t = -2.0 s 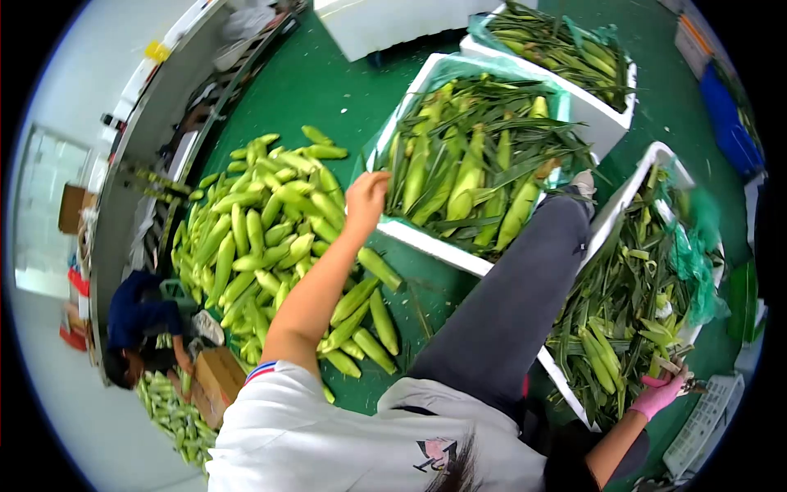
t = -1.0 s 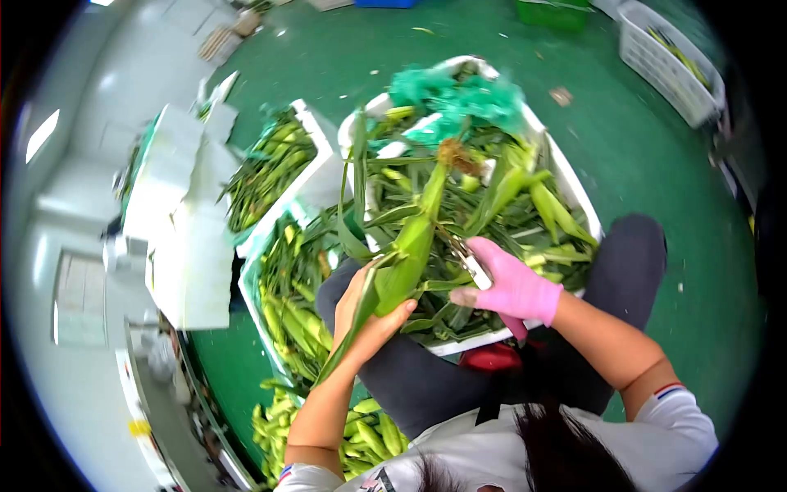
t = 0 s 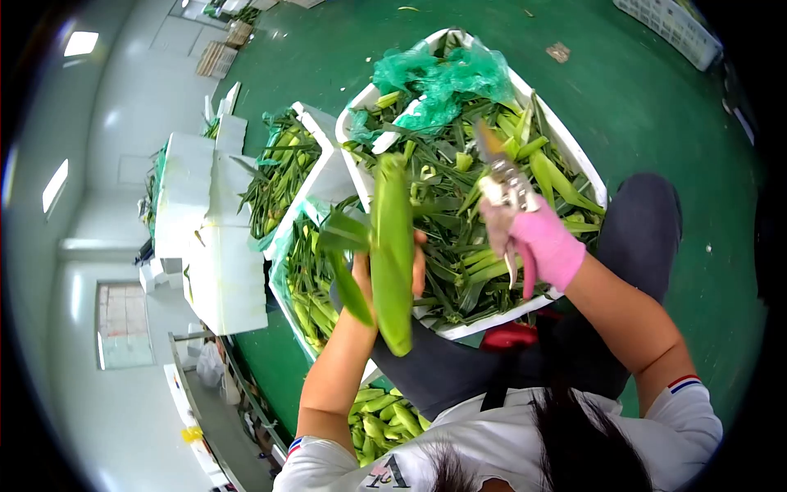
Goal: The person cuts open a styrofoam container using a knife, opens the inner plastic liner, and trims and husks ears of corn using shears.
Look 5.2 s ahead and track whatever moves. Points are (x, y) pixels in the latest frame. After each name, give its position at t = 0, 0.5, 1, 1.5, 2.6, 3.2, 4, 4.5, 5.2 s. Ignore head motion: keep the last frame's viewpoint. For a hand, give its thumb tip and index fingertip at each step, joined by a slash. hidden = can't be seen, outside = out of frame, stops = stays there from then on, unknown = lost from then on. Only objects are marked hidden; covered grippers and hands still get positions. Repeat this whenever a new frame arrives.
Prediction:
pruning shears with pink handle: (507, 187) (467, 225) (465, 226) (446, 311) (464, 239) (501, 130) (456, 206) (470, 192) (491, 229)
ear of corn in green husk: (392, 252) (377, 199) (394, 222) (381, 270) (402, 293) (402, 268) (432, 252) (453, 249) (361, 474)
left hand: (351, 237)/(415, 236) (328, 218)/(346, 198) (366, 230)/(378, 214) (353, 233)/(382, 217) (372, 284)/(401, 263) (377, 261)/(397, 242) (448, 271)/(429, 236) (477, 301)/(467, 259) (360, 463)/(352, 475)
right hand: (492, 231)/(483, 217) (460, 258)/(473, 200) (457, 255)/(462, 236) (471, 344)/(453, 338) (456, 269)/(449, 251) (498, 132)/(495, 104) (460, 249)/(441, 231) (477, 230)/(462, 223) (482, 210)/(478, 205)

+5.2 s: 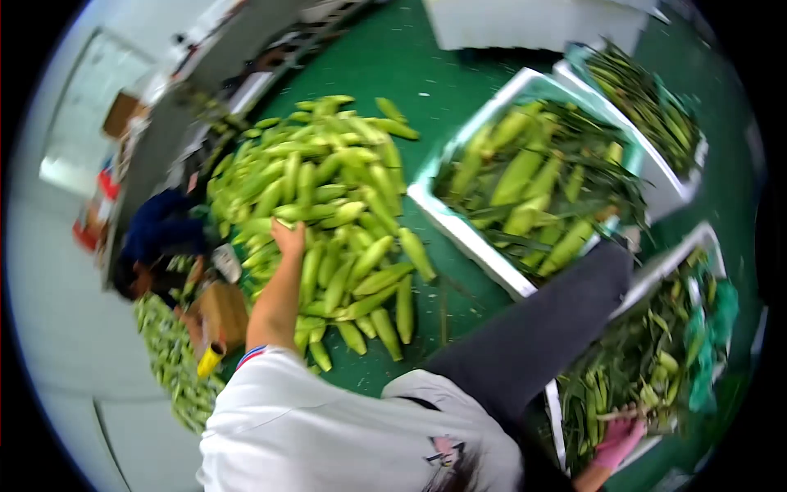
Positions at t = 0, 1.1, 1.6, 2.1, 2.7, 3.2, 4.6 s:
pruning shears with pink handle: (625, 415) (640, 446) (644, 450) (643, 445) (635, 440) (648, 423) (653, 457)
ear of corn in green husk: (516, 176) (681, 348) (662, 401) (677, 382) (701, 374) (679, 384) (537, 258)
left hand: (303, 223)/(281, 215) (680, 371)/(691, 320) (643, 415)/(674, 390) (654, 400)/(691, 369) (722, 359)/(718, 341) (693, 371)/(689, 361) (539, 221)/(566, 240)
right hand: (643, 418)/(641, 403) (623, 449)/(657, 429) (634, 455)/(648, 440) (629, 457)/(645, 433) (629, 446)/(635, 426) (641, 421)/(643, 417) (656, 445)/(660, 451)

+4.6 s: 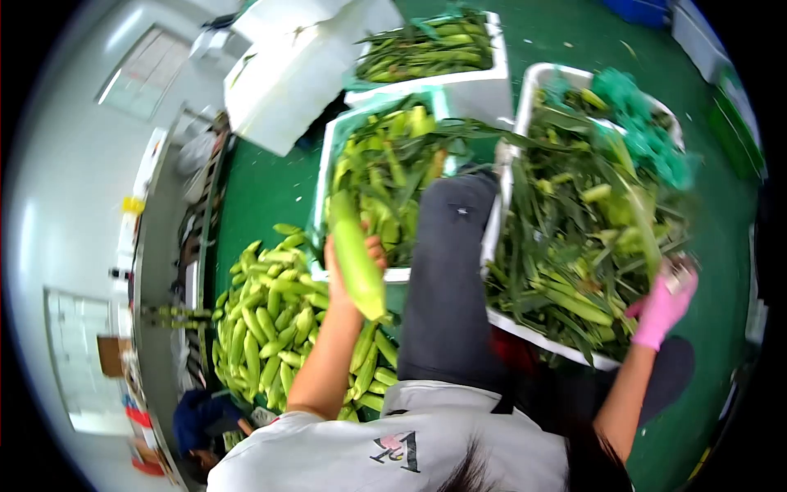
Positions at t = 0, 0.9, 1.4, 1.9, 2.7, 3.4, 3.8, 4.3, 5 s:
pruning shears with pink handle: (676, 271) (602, 242) (631, 265) (666, 270) (630, 299) (620, 287) (654, 276) (622, 259) (641, 261)
ear of corn in green husk: hidden (391, 195) (605, 211) (586, 189) (585, 241) (583, 221) (586, 184) (589, 211) (535, 216)
left hand: (330, 240)/(364, 230) (398, 195)/(393, 194) (598, 247)/(600, 183) (600, 224)/(588, 174) (574, 257)/(586, 255) (576, 227)/(586, 240) (582, 157)/(584, 153) (569, 190)/(568, 185) (507, 186)/(533, 180)
right hand: (663, 261)/(681, 258) (590, 266)/(580, 240) (606, 288)/(638, 243) (648, 301)/(638, 284) (619, 345)/(609, 291) (607, 321)/(598, 291) (630, 287)/(634, 270) (601, 265)/(628, 245) (625, 262)/(621, 250)

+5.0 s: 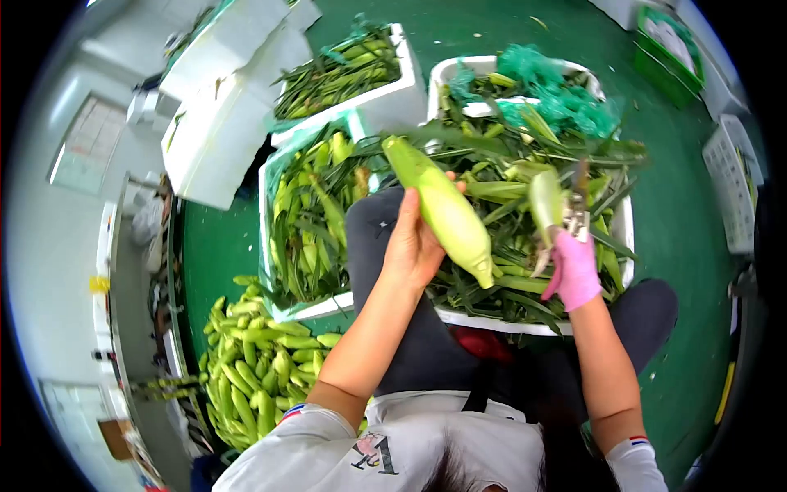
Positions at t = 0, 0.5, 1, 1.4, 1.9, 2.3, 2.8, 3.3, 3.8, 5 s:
pruning shears with pink handle: (575, 219) (501, 334) (498, 257) (534, 227) (561, 226) (542, 235) (539, 237) (552, 233) (563, 233) (582, 159)
ear of corn in green husk: (443, 209) (245, 390) hidden hidden hidden hidden hidden hidden hidden hidden
ear of corn in green husk: hidden (278, 223) (286, 200) (251, 209) (487, 192) (486, 205) (479, 218) (497, 181) (485, 187) (291, 296)
left hand: (404, 189)/(434, 176) (230, 389)/(237, 378) (293, 203)/(280, 203) (249, 222)/(263, 215) (469, 251)/(458, 197) (472, 251)/(458, 235) (460, 234)/(467, 195) (502, 180)/(492, 167) (495, 217)/(480, 182) (270, 292)/(302, 271)
right hand: (557, 225)/(551, 215) (484, 351)/(482, 337) (482, 283)/(481, 286) (523, 258)/(516, 230) (543, 252)/(558, 209) (534, 255)/(533, 232) (540, 259)/(556, 211) (540, 258)/(549, 216) (549, 259)/(563, 219) (566, 177)/(564, 157)

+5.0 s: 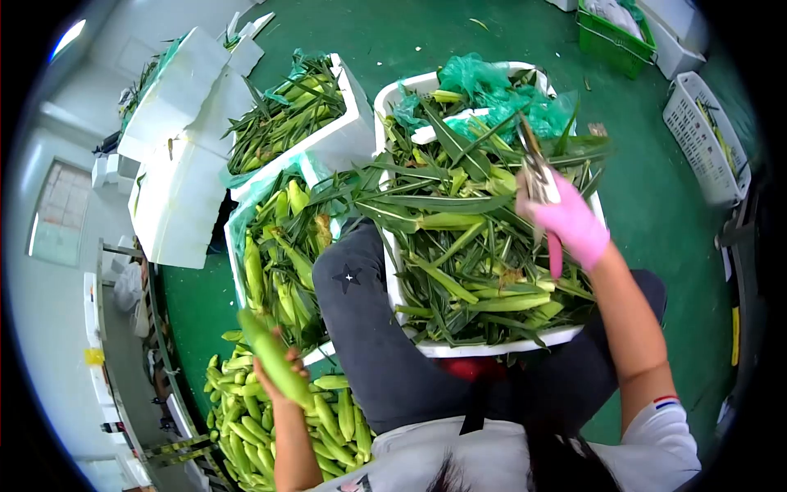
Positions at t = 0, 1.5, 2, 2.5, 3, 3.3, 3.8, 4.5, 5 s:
pruning shears with pink handle: (539, 178) hidden hidden (558, 153) (500, 238) (490, 230) (477, 251) (538, 266) (526, 267)
ear of corn in green husk: (295, 261) (295, 261) (295, 261) (295, 261) (295, 261) (295, 261) (292, 261) (488, 246) (453, 266)
crumpled green plastic liner: (504, 98) (547, 104) (497, 89) (498, 82) stops
left hand: (254, 361)/(280, 335) (314, 344)/(313, 341) (311, 346)/(306, 344) (315, 331)/(279, 314) (494, 314)/(462, 291) (373, 305)/(357, 281) (311, 271)/(303, 272) (481, 211)/(489, 207) (471, 284)/(460, 241)
right hand: (523, 202)/(519, 179) (495, 118)/(492, 99) (497, 129)/(492, 113) (534, 170)/(526, 147) (474, 266)/(471, 245) (474, 264)/(472, 257) (462, 286)/(458, 282) (521, 290)/(541, 239) (516, 299)/(518, 252)

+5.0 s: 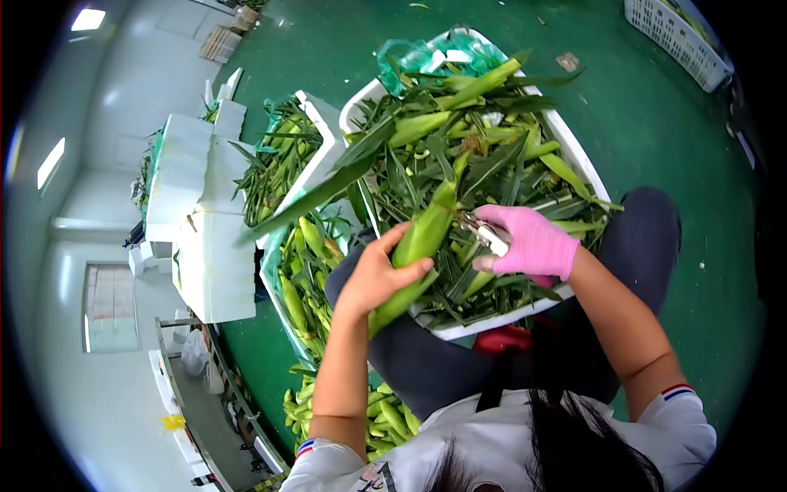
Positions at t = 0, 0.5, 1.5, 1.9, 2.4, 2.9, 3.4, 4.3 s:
pruning shears with pink handle: (483, 231) (474, 265) (468, 220) (454, 239) (488, 203) (477, 218) (500, 217) (480, 211)
ear of corn in green husk: (416, 252) (404, 271) (398, 210) (381, 236) (403, 264) (431, 250) (453, 241) (430, 252)
left hand: (430, 264)/(418, 227) (393, 288)/(423, 265) (347, 226)/(364, 212) (351, 230)/(353, 226) (422, 274)/(398, 238) (424, 264)/(418, 232) (460, 268)/(421, 248) (380, 253)/(399, 264)
right hand: (479, 267)/(475, 219) (468, 295)/(458, 273) (457, 247)/(462, 242) (449, 258)/(451, 217) (473, 236)/(473, 218) (472, 252)/(457, 237) (477, 248)/(467, 223) (489, 237)/(476, 224)

